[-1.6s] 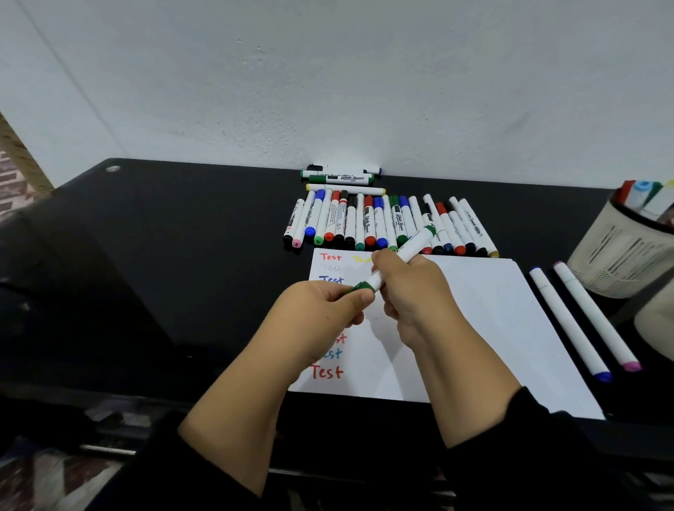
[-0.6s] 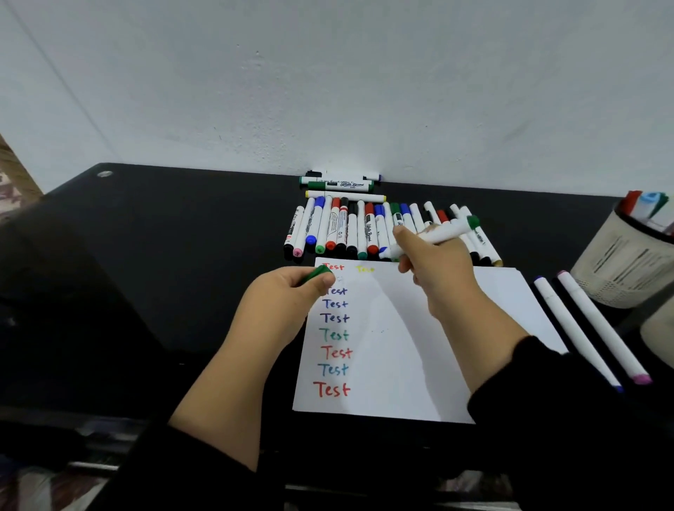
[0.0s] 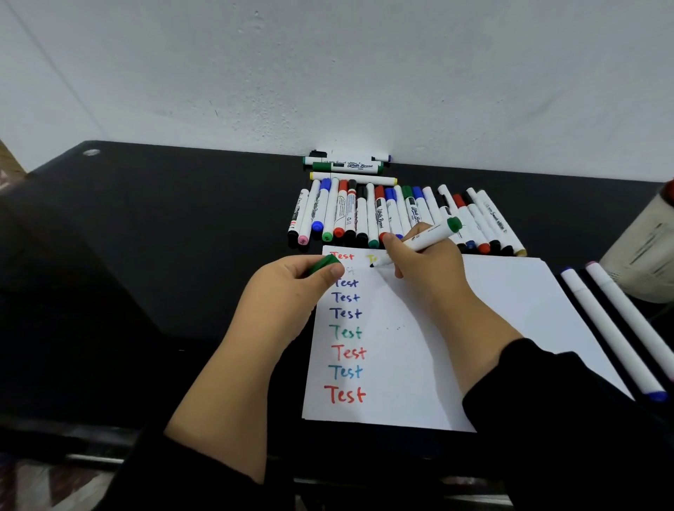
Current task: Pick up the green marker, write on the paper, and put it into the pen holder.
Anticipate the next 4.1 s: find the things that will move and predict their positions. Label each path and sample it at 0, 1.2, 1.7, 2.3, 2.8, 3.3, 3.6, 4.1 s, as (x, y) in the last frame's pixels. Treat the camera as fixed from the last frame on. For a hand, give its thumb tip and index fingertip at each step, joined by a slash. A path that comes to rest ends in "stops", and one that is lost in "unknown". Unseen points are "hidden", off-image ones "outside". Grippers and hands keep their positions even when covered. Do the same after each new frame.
white marker with green cap: (418, 242) (431, 243) (436, 240) (434, 238) (408, 245) stops
left hand: (338, 258)/(333, 251) (348, 255)/(344, 249) (350, 256)/(343, 248) (356, 269)/(349, 251) (373, 272)/(365, 247) (375, 267)/(371, 258) (373, 267)/(371, 259) (375, 268)/(376, 267)
right hand: (388, 233)/(404, 254) (407, 239)/(423, 250) (415, 241)/(429, 248) (399, 224)/(423, 243) (374, 236)/(394, 247) (389, 233)/(397, 252) (388, 241)/(403, 250) (383, 242)/(398, 250)

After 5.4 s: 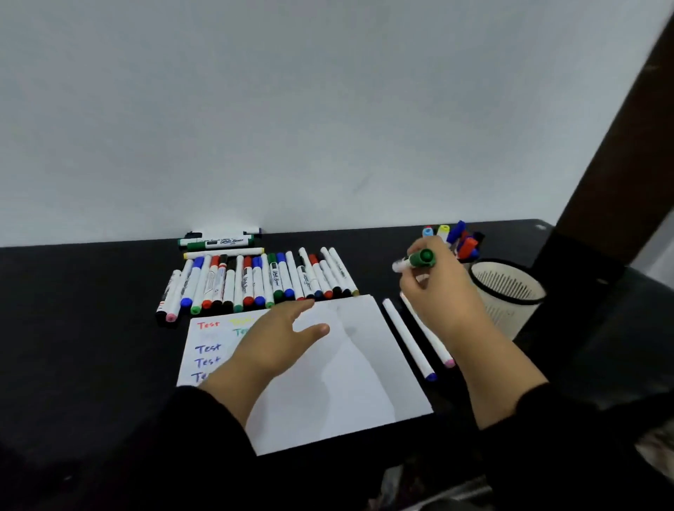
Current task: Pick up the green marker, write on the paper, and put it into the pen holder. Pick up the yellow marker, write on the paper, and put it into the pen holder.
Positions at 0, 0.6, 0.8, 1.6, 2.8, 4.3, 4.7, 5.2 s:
white marker with green cap: (414, 261) (461, 231) (457, 229) (449, 232) hidden hidden hidden hidden
white marker with yellow ends: (223, 253) (223, 253) (223, 253) (223, 253) (223, 253) (248, 320) (269, 337) (275, 328)
left hand: (328, 319)/(313, 291) (334, 335)/(313, 303) (334, 334)/(314, 302) (333, 334)/(314, 303) (161, 287)/(145, 271) (201, 342)/(210, 340) (227, 356)/(227, 338) (232, 350)/(231, 331)
right hand: (405, 265)/(406, 254) (460, 227)/(462, 225) (448, 224)/(454, 232) (443, 246)/(439, 242) (241, 242)/(230, 237) (266, 320)/(259, 301) (263, 319)/(257, 346) (261, 318)/(260, 331)

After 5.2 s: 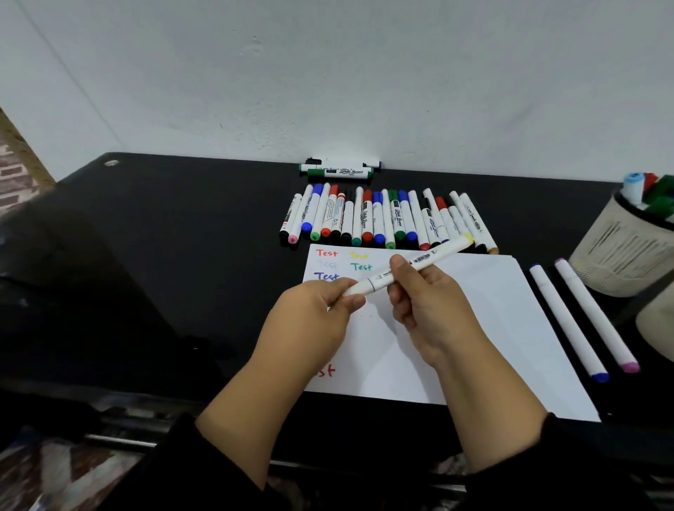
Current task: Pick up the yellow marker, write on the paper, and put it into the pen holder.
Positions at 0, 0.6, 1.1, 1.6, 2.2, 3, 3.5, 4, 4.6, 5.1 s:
white marker with yellow ends: (402, 271) (412, 267) (442, 251) (414, 239) (412, 241) (413, 244) (422, 241) (424, 242) (420, 232) (379, 248)
left hand: (356, 284)/(353, 263) (347, 279)/(344, 258) (319, 269)/(314, 251) (309, 261)/(307, 247) (310, 262)/(308, 248) (317, 266)/(312, 251) (317, 266)/(312, 250) (319, 269)/(314, 252) (325, 267)/(326, 250) (321, 268)/(325, 249)
right hand: (390, 256)/(387, 270) (403, 247)/(403, 267) (417, 236)/(410, 243) (378, 238)/(385, 242) (376, 240)/(387, 246) (378, 244)/(388, 254) (385, 244)/(393, 250) (392, 246)/(397, 245) (381, 228)/(382, 239) (345, 243)/(349, 255)

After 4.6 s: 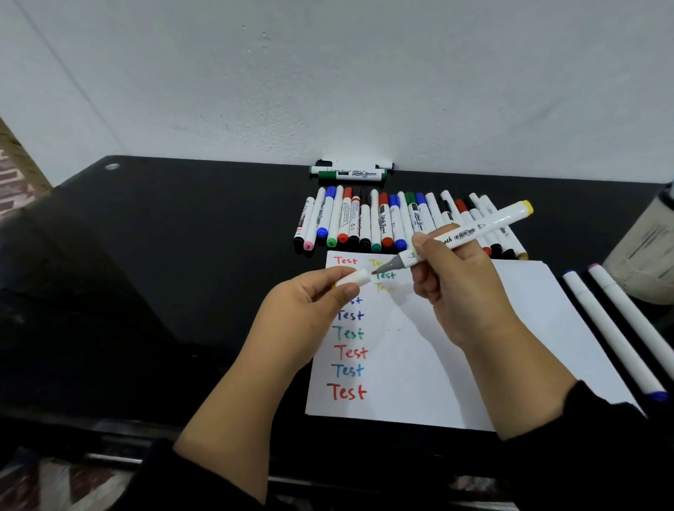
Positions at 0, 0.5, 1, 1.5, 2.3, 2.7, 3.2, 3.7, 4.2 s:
white marker with yellow ends: (455, 238) (413, 256) (413, 261) (383, 250) (555, 220) outside outside outside outside
left hand: (353, 277)/(351, 258) (348, 278)/(351, 258) (347, 279)/(352, 254) (324, 264)/(329, 239) (453, 258)/(437, 224) (496, 300)/(461, 254) (490, 306)/(455, 258) stops
right hand: (413, 234)/(416, 246) (376, 251)/(382, 265) (367, 253)/(369, 264) (407, 235)/(416, 243) (547, 218)/(549, 203) outside outside outside outside

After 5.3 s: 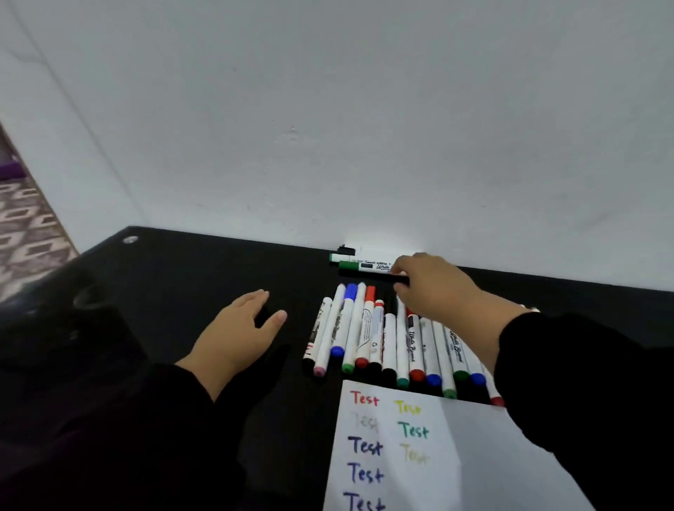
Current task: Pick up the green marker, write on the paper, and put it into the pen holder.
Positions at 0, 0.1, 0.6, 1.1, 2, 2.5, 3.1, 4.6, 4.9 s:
green-capped whiteboard marker: (378, 269) (378, 269) (371, 271) (371, 272) outside outside outside (548, 480) (508, 490)
left hand: (283, 309)/(267, 286) (283, 322)/(265, 292) (283, 324)/(264, 292) (280, 325)/(264, 302) outside outside outside outside outside
right hand: (394, 278)/(390, 264) (387, 276)/(383, 259) (382, 267)/(376, 261) (378, 267)/(371, 258) (480, 499)/(528, 496) (467, 483)/outside (443, 473)/outside (487, 439)/(506, 485) (478, 446)/(505, 496)

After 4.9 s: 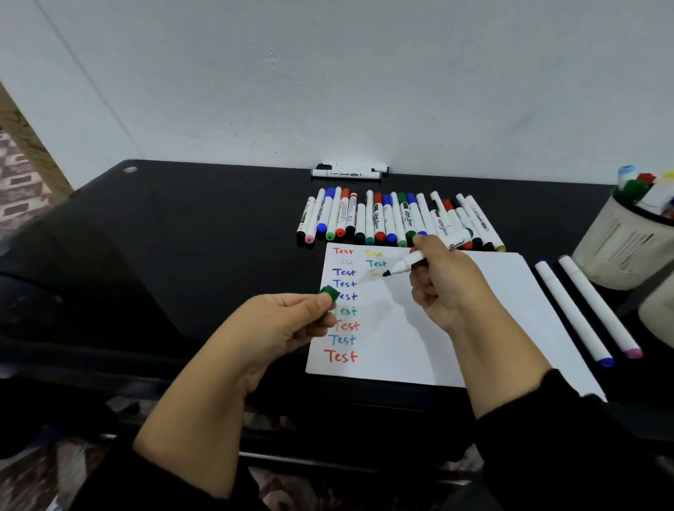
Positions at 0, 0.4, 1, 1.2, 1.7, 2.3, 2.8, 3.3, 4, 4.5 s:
green-capped whiteboard marker: (428, 255) (430, 250) (410, 259) (412, 260) (417, 260) (422, 260) (430, 258) (434, 248) (405, 261) (397, 264)
left hand: (334, 299)/(340, 307) (332, 268)/(337, 270) (336, 263)/(339, 268) (337, 263)/(340, 266) (337, 264)/(343, 270) (338, 263)/(343, 267) (340, 267)/(340, 264) (353, 278)/(350, 263) (371, 283)/(369, 271) (363, 283)/(366, 279)
right hand: (413, 240)/(424, 253) (404, 231)/(404, 252) (386, 248)/(394, 266) (387, 251)/(396, 267) (395, 249)/(401, 266) (402, 251)/(414, 268) (412, 249)/(421, 264) (409, 236)/(428, 255) (376, 248)/(389, 258) (366, 257)/(380, 268)

